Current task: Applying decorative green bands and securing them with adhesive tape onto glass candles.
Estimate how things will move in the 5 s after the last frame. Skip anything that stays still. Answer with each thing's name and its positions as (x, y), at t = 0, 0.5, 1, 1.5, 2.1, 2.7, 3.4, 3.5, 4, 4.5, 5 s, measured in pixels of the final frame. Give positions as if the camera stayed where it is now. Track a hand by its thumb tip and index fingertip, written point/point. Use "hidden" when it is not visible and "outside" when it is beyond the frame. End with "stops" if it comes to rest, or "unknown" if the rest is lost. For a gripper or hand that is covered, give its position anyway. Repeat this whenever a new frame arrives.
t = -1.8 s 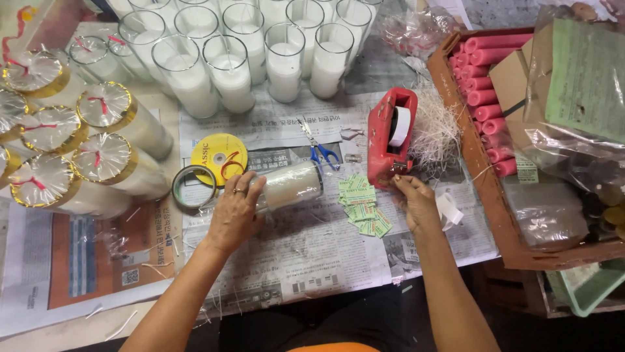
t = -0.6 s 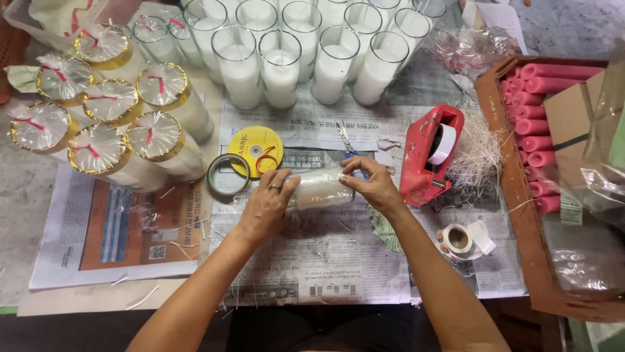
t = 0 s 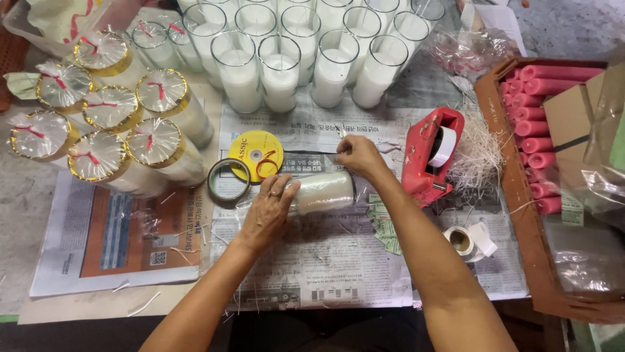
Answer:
plastic-wrapped white glass candle with gold band: (311, 194) (317, 188) (317, 188) (318, 187) (316, 187) (313, 188) (311, 192) (319, 185) (345, 184) (327, 178) (326, 187)
left hand: (283, 206)/(296, 184) (291, 209)/(302, 176) (291, 210)/(301, 177) (290, 208)/(301, 176) (292, 213)/(293, 174) (295, 212)/(287, 171) (309, 217)/(296, 177) (318, 191)/(293, 179) (359, 167)/(340, 164) (300, 164)/(313, 164) (328, 150)/(337, 135)
right hand: (335, 160)/(336, 152) (448, 183)/(446, 183) (439, 203)/(437, 203) (430, 199)/(430, 204) (369, 210)/(369, 208) (298, 187)/(302, 179) (315, 151)/(313, 147) (327, 193)/(323, 191) (323, 180)/(325, 198) (316, 202)/(342, 170) (316, 191)/(334, 171)

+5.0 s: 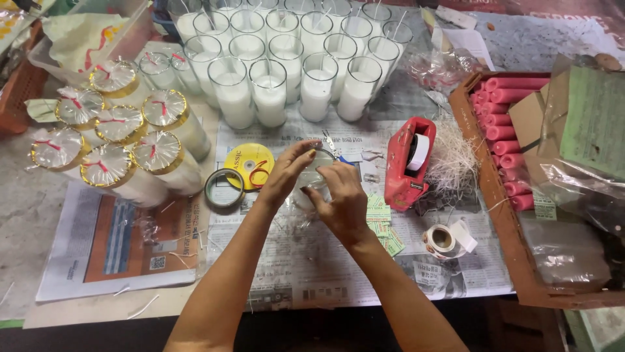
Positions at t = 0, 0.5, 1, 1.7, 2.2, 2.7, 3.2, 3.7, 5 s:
left hand: (312, 152)/(321, 140) (316, 160)/(317, 154) (319, 174)/(321, 158) (321, 168)/(319, 160) (319, 166)/(316, 163) (320, 168)/(316, 163) (318, 166)/(316, 162) (311, 168)/(315, 165) (311, 169)/(311, 166)
right hand: (304, 190)/(319, 171) (309, 176)/(307, 169) (322, 167)/(314, 162) (419, 178)/(421, 179) (414, 199)/(413, 200) (409, 198)/(412, 195) (324, 174)/(327, 169) (320, 172)/(325, 163) (429, 170)/(430, 170)

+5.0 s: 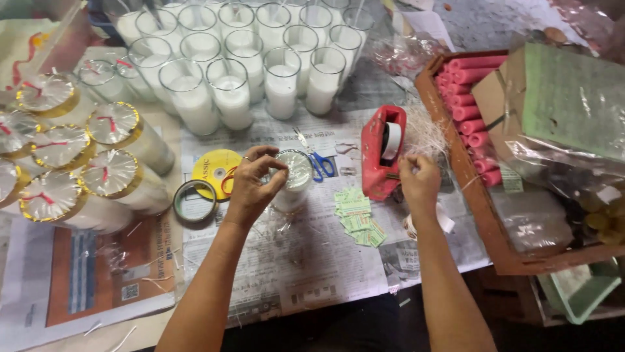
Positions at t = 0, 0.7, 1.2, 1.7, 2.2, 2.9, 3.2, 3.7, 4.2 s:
plastic-wrapped white glass candle with gold band: (291, 181) (294, 182) (291, 182) (288, 184) (291, 184) (310, 199) (295, 182) (293, 172) (292, 176)
left hand: (286, 173)/(285, 170) (286, 172)/(287, 168) (277, 165)/(286, 166) (261, 185)/(264, 163) (267, 193)/(266, 171) (281, 185)/(307, 188) (319, 186)/(284, 155) (312, 195)/(281, 151) (300, 192)/(275, 149)
right hand: (404, 159)/(405, 159) (393, 187)/(393, 188) (373, 193)/(372, 187) (286, 176)/(290, 169) (281, 160)/(279, 149) (317, 170)/(311, 164) (357, 184)/(349, 177) (325, 195)/(320, 186) (311, 187)/(316, 142)

